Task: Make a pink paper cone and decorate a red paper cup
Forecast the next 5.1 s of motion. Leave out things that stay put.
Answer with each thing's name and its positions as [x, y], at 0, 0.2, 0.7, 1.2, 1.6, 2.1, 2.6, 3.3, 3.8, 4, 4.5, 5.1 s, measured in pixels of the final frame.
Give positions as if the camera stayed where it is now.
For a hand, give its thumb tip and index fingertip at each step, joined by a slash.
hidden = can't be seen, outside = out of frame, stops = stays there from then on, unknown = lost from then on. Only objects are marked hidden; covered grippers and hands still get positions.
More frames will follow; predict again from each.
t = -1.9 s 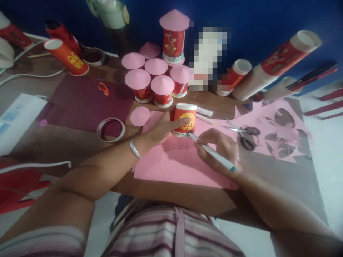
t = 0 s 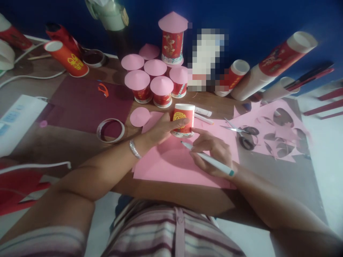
white marker with teal end: [208, 158] [211, 155] [213, 153] [212, 152] stops
right hand: [191, 152]/[193, 155] [194, 148]/[198, 151] [195, 144]/[200, 146] [196, 142]/[200, 145] [196, 142]/[199, 145] [196, 142]/[199, 145] [196, 141]/[199, 144] [196, 142]/[199, 145] [196, 142]/[197, 145] [196, 142]/[198, 144] [196, 140]/[199, 145] [198, 139]/[201, 143]

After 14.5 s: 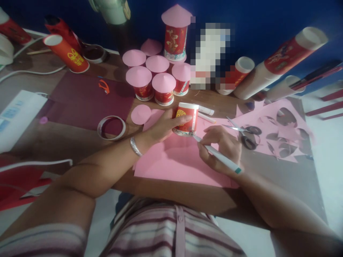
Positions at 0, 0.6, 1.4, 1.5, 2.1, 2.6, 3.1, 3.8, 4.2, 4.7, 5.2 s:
white marker with teal end: [217, 154] [214, 154] [213, 152] [213, 152] [214, 153] [215, 155] [214, 155] [209, 162] [214, 155] stops
right hand: [201, 142]/[204, 147] [199, 143]/[200, 148] [198, 142]/[199, 146] [198, 141]/[199, 146] [198, 143]/[200, 148] [198, 145]/[201, 150] [197, 147]/[200, 152] [192, 151]/[195, 158] [198, 146]/[200, 150] [198, 145]/[201, 149] [199, 143]/[201, 148]

